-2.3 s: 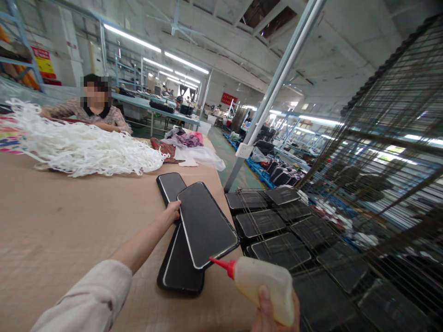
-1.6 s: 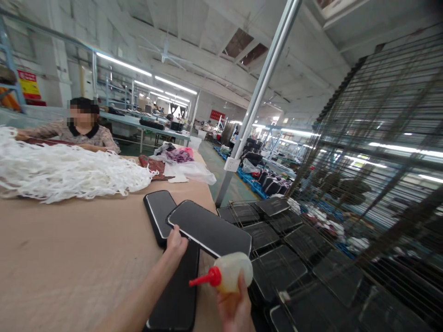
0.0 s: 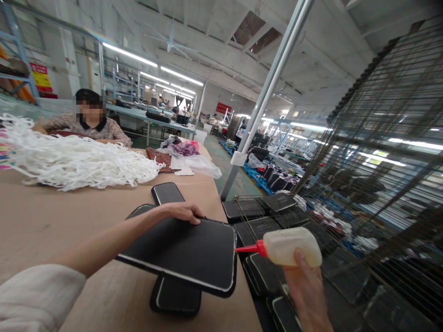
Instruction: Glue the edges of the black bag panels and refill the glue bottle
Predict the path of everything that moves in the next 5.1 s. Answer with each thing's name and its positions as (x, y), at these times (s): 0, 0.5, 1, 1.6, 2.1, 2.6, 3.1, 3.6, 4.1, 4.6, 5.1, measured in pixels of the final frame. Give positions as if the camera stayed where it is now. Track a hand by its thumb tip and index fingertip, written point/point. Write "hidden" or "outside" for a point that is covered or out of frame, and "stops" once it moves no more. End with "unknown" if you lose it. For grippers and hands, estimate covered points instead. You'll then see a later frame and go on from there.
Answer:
glue squeeze bottle with red nozzle: (288, 248) (288, 255) (292, 265) (296, 271) (307, 287) (305, 286) (291, 281) (275, 275) (271, 278) (264, 284) (247, 294)
black bag panel with white edging: (183, 249) (184, 256) (185, 253) (180, 252) (176, 256) (177, 267) (181, 267) (188, 265) (197, 261) (202, 252) (200, 243)
left hand: (198, 226)/(206, 227) (196, 229)/(205, 222) (199, 230)/(206, 228) (197, 229)/(203, 231) (196, 230)/(201, 231) (200, 235)/(204, 240) (205, 233)/(204, 241) (209, 229)/(206, 236) (214, 224)/(210, 229) (217, 218)/(209, 223) (209, 212)/(204, 215)
right hand: (297, 246)/(297, 235) (296, 255)/(298, 239) (298, 270)/(295, 248) (301, 276)/(307, 260) (299, 291)/(312, 284) (292, 288)/(313, 295) (283, 285)/(301, 275) (274, 280)/(285, 272) (267, 283)/(282, 271) (261, 288)/(273, 272) (260, 292)/(267, 277)

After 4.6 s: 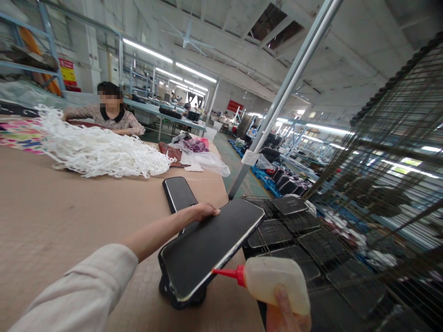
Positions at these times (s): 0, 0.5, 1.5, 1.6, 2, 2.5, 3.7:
glue squeeze bottle with red nozzle: (273, 282) (255, 290) (277, 271) (286, 267) (286, 265) (265, 287) hidden
black bag panel with white edging: (211, 244) (208, 236) (205, 254) (205, 254) (204, 254) (206, 245) (229, 257)
left hand: (227, 214)/(219, 218) (219, 208)/(214, 210) (210, 218)/(214, 217) (210, 218)/(215, 218) (210, 219)/(212, 218) (207, 215)/(212, 213) (232, 230)/(241, 229)
right hand: (271, 286)/(283, 272) (269, 290)/(276, 276) (290, 272)/(294, 258) (294, 271)/(297, 258) (294, 266)/(298, 258) (281, 287)/(285, 268) unknown

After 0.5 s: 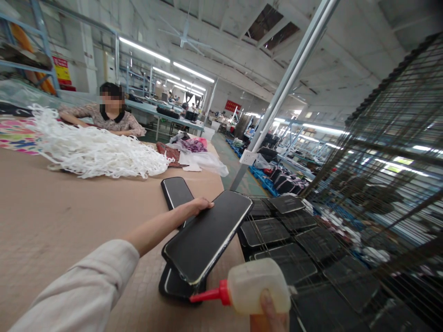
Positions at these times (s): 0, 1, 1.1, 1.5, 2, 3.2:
glue squeeze bottle with red nozzle: (255, 287) (276, 268) (285, 264) (285, 262) (265, 284) hidden
black bag panel with white edging: (208, 235) (205, 253) (205, 253) (204, 253) (206, 244) (229, 256)
left hand: (219, 207)/(214, 210) (210, 218)/(214, 217) (210, 218)/(214, 217) (210, 219)/(212, 217) (207, 214)/(212, 213) (232, 229)/(241, 227)
right hand: (269, 286)/(275, 273) (289, 269)/(292, 255) (293, 267)/(296, 255) (293, 263)/(296, 255) (280, 283)/(284, 265) unknown

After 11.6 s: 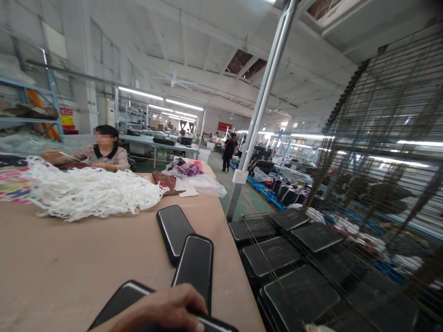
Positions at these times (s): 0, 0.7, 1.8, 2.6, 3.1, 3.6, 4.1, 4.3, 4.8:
glue squeeze bottle with red nozzle: hidden hidden (342, 323) (292, 270) (285, 272) (286, 276) (289, 281) (293, 283) (306, 303)
black bag panel with white edging: (149, 315) outside (195, 294) (193, 310) (190, 314) (190, 314) (185, 312) (182, 308) (175, 302)
left hand: (203, 328)/(205, 329) outside (224, 267)/(222, 276) (236, 312)/(231, 320) (238, 329)/(231, 330) (235, 325)/(228, 326) (226, 304)/(221, 310) (220, 295)/(217, 300) (210, 278)/(206, 285)

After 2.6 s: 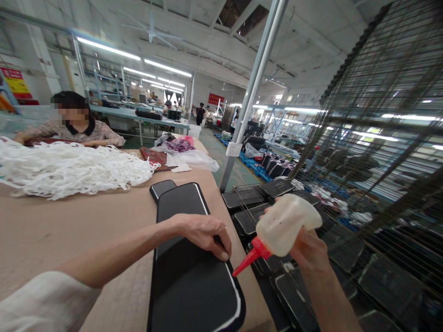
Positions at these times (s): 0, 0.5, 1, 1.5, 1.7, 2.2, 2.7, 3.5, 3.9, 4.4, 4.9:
glue squeeze bottle with red nozzle: (284, 227) (277, 229) (278, 232) (280, 236) (283, 237) (291, 251) (287, 252) (283, 256) (280, 260) (282, 265) (288, 267)
black bag panel with white edging: (191, 267) (189, 271) (188, 272) (184, 270) (180, 267) (173, 263) (168, 266) (168, 271) (168, 270) (170, 266) (163, 262)
left hand: (232, 265)/(227, 271) (235, 278)/(228, 279) (233, 275)/(225, 276) (222, 260)/(218, 264) (217, 253)/(213, 257) (206, 240)/(202, 246) (204, 240)/(195, 243) (205, 236)/(196, 239) (205, 234)/(195, 238) (204, 231)/(193, 235) (200, 222)/(188, 227)
right hand: (300, 224)/(280, 200) (294, 226)/(275, 199) (293, 229)/(276, 203) (294, 234)/(279, 206) (298, 238)/(287, 208) (297, 255)/(296, 235) (293, 255)/(302, 239) (290, 258)/(297, 244) (290, 260)/(288, 241) (291, 267)/(287, 244) (293, 272)/(295, 251)

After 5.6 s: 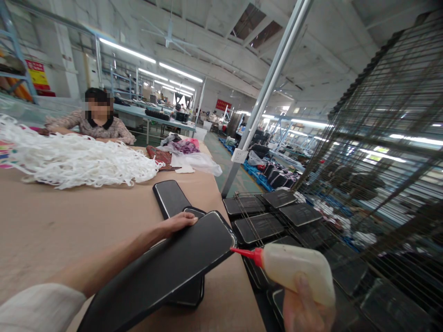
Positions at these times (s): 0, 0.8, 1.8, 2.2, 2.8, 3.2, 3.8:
glue squeeze bottle with red nozzle: (295, 270) (283, 258) (269, 255) (270, 258) (270, 263) (275, 263) (270, 265)
black bag panel with white edging: (165, 271) (167, 273) (171, 274) (175, 273) (184, 270) (186, 266) (188, 265)
left hand: (201, 221)/(194, 227) (201, 220)/(195, 228) (202, 220)/(197, 229) (204, 219)/(198, 227) (205, 217)/(201, 223) stops
right hand: (293, 275)/(308, 263) (288, 257)/(293, 251) (276, 253)/(281, 245) (276, 259)/(275, 249) (277, 262)/(282, 250) (279, 264)/(285, 252) (274, 264)/(279, 255)

